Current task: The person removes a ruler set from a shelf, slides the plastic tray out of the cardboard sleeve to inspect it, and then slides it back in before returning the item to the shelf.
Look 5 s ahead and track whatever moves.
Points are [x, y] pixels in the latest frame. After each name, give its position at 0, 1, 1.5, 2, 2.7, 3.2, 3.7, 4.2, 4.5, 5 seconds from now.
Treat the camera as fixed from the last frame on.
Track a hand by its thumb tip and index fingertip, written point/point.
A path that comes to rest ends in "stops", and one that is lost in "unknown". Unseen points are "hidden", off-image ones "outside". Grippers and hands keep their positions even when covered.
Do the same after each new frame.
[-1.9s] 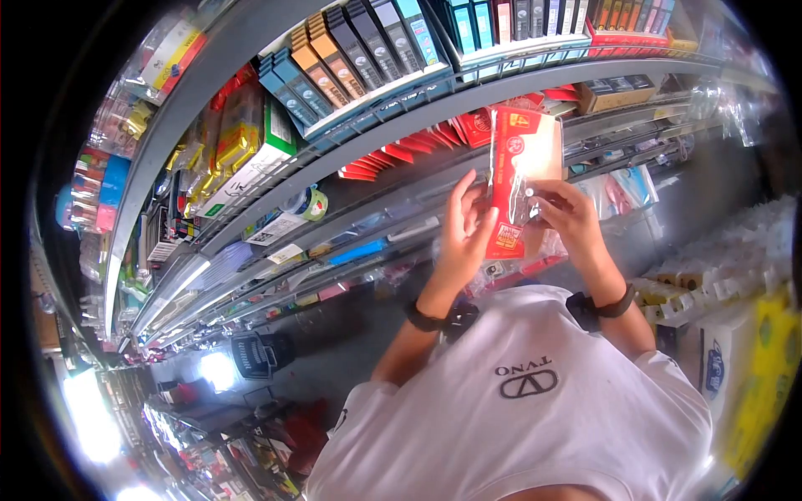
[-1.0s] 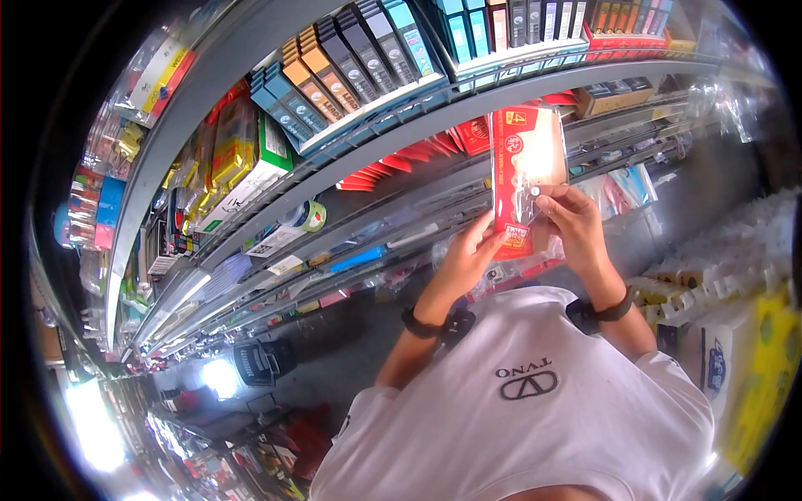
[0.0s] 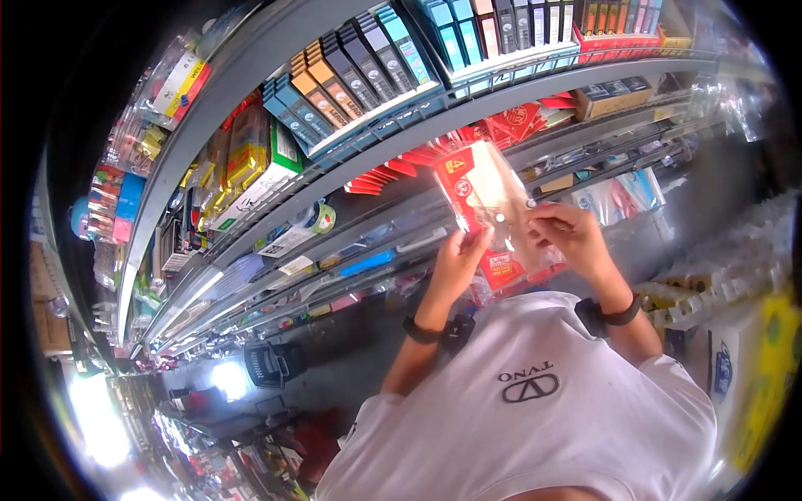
red and beige stationery pouch with clear flap: [494, 213] [507, 215] [525, 253] [522, 262] [511, 279] [511, 263] [521, 252] [533, 247] [496, 232] [515, 219]
left hand: [489, 232]/[490, 232] [508, 249]/[498, 226] [512, 268]/[507, 249] [505, 272]/[503, 251] [508, 290]/[505, 262] [500, 271]/[504, 254] [512, 270]/[509, 249] [523, 268]/[516, 240] [479, 235]/[466, 221] [453, 227]/[445, 213]
right hand: [537, 222]/[530, 216] [520, 250]/[519, 221] [520, 258]/[522, 245] [520, 262]/[524, 248] [522, 271]/[523, 257] [521, 263]/[523, 250] [527, 267]/[529, 248] [538, 268]/[537, 251] [538, 261]/[536, 223] [568, 221]/[562, 207]

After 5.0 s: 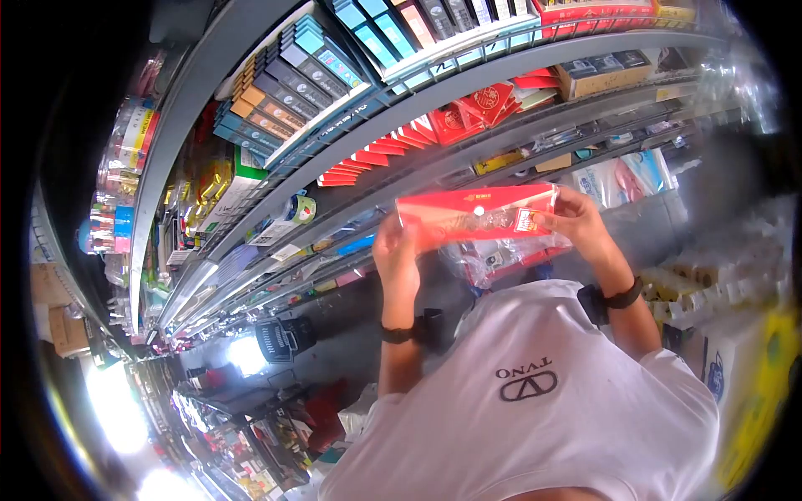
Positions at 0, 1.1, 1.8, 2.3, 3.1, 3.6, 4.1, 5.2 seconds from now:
red and beige stationery pouch with clear flap: [477, 214] [481, 200] [427, 131] hidden hidden hidden hidden hidden
left hand: [409, 224]/[405, 208] [404, 212]/[399, 199] [411, 146]/[398, 124] [410, 148]/[408, 127] [416, 145]/[410, 133] [417, 143]/[412, 133] [422, 142]/[417, 129] [457, 230]/[451, 209]
right hand: [537, 217]/[533, 200] [543, 207]/[538, 194] [445, 145]/[456, 136] [430, 155]/[415, 133] [447, 109]/[458, 85] [439, 112]/[451, 95] [463, 98]/[479, 84] [564, 224]/[560, 209]

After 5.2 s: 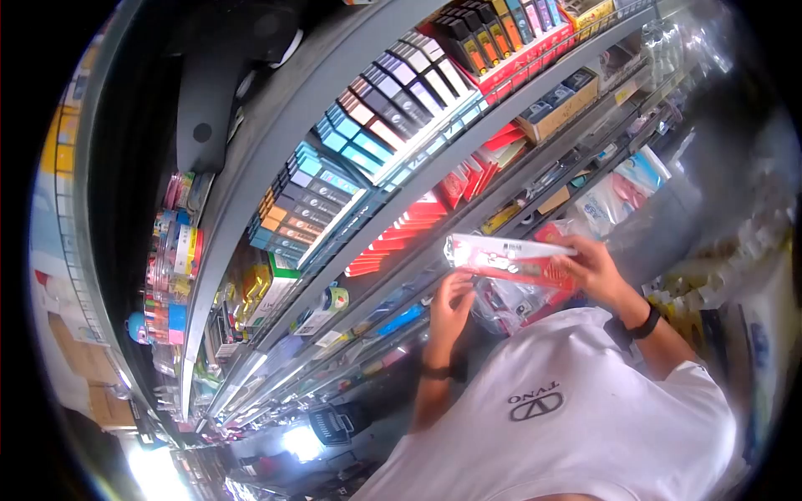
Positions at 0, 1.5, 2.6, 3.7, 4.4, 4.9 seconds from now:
red stationery pouch with gold lettering and white flap: [511, 259] [434, 289] [472, 278] [329, 286] [321, 285] [318, 286]
left hand: [472, 290]/[462, 273] [452, 310]/[449, 304] [495, 295]/[492, 286] [345, 275]/[308, 263] [342, 286]/[305, 276] [329, 280]/[298, 271]
right hand: [557, 258]/[552, 246] [469, 316]/[469, 290] [518, 292]/[510, 263] [546, 298]/[549, 298] [535, 340]/[538, 342] [493, 338]/[492, 341]

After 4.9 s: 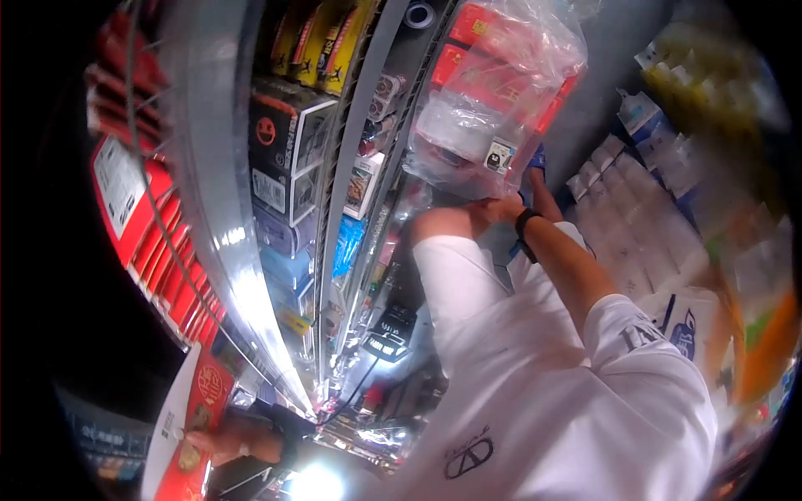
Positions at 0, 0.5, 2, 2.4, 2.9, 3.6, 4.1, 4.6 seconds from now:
left hand: [187, 423]/[167, 431] [185, 440]/[166, 438] [189, 430]/[175, 426] [188, 430]/[170, 433] [186, 428]/[167, 442] [184, 426]/[166, 443] [186, 424]/[163, 445] [185, 422]/[161, 452]
right hand: [476, 206]/[477, 206] [445, 204]/[445, 208] [455, 217]/[458, 214] [458, 217]/[458, 217] [455, 212]/[459, 213] [466, 205]/[472, 205] [459, 216]/[466, 215] [448, 208]/[448, 214]

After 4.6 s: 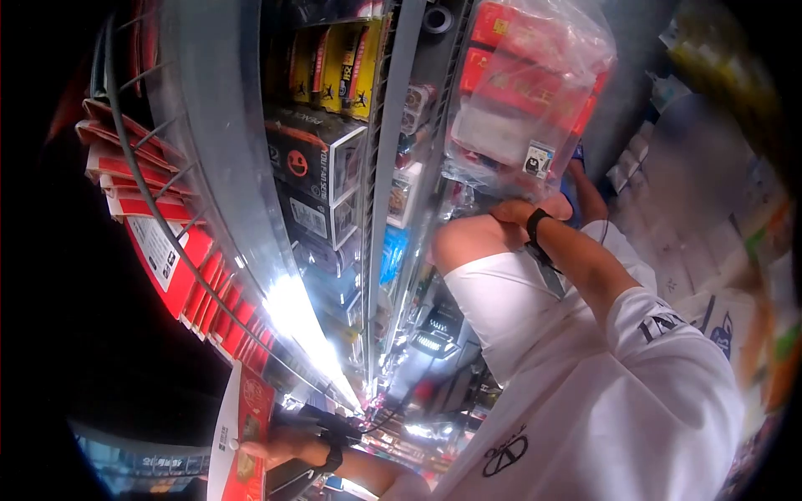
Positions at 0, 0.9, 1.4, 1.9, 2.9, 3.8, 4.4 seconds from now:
red stationery pouch with gold lettering and white flap: [241, 438] [244, 440] [319, 471] [344, 384] [336, 371] [297, 442] [279, 415]
left hand: [239, 437]/[213, 463] [249, 428]/[224, 438] [315, 454]/[283, 452] [369, 399]/[375, 378] [429, 420]/[392, 374] [387, 476]/[280, 407] [378, 431]/[278, 381]
right hand: [490, 212]/[490, 217] [480, 223]/[487, 224] [448, 320]/[453, 313] [383, 424]/[360, 399] [434, 386]/[318, 384] [376, 491]/[342, 472] [385, 470]/[334, 465]

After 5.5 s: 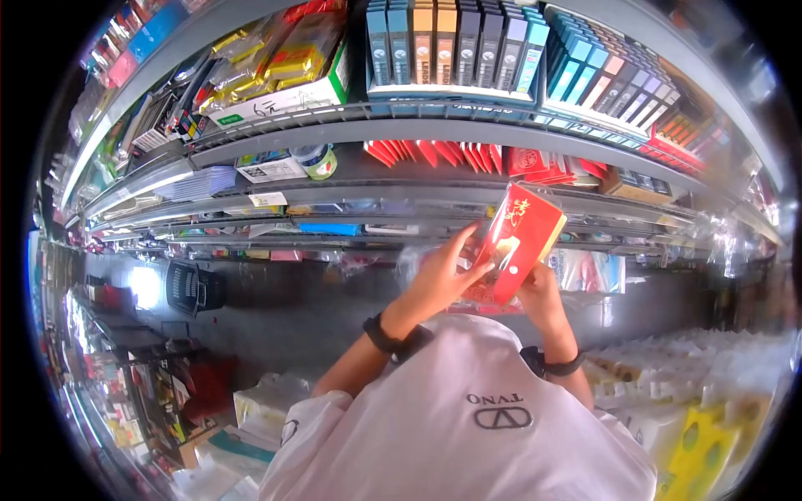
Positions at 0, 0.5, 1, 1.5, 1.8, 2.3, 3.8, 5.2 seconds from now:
red stationery pouch with gold lettering and white flap: [515, 245] [477, 241] [463, 239] [501, 253] [497, 269] [467, 267] [492, 253] [498, 272]
clear plastic ruler set in wrapper: hidden [510, 268] [542, 247] [533, 252] [538, 257] [566, 254] [545, 249] [519, 261]
left hand: [491, 273]/[477, 232] [453, 257]/[452, 250] [444, 256]/[437, 242] [489, 277]/[488, 256] [496, 280]/[486, 274] [456, 255]/[457, 258] [477, 252]/[478, 249] [493, 275]/[492, 265]
right hand: [503, 279]/[501, 261] [521, 274]/[521, 255] [551, 268]/[551, 252] [529, 271]/[537, 257] [527, 274]/[543, 269] [566, 265]/[572, 261] [541, 269]/[545, 258] [516, 272]/[530, 260]

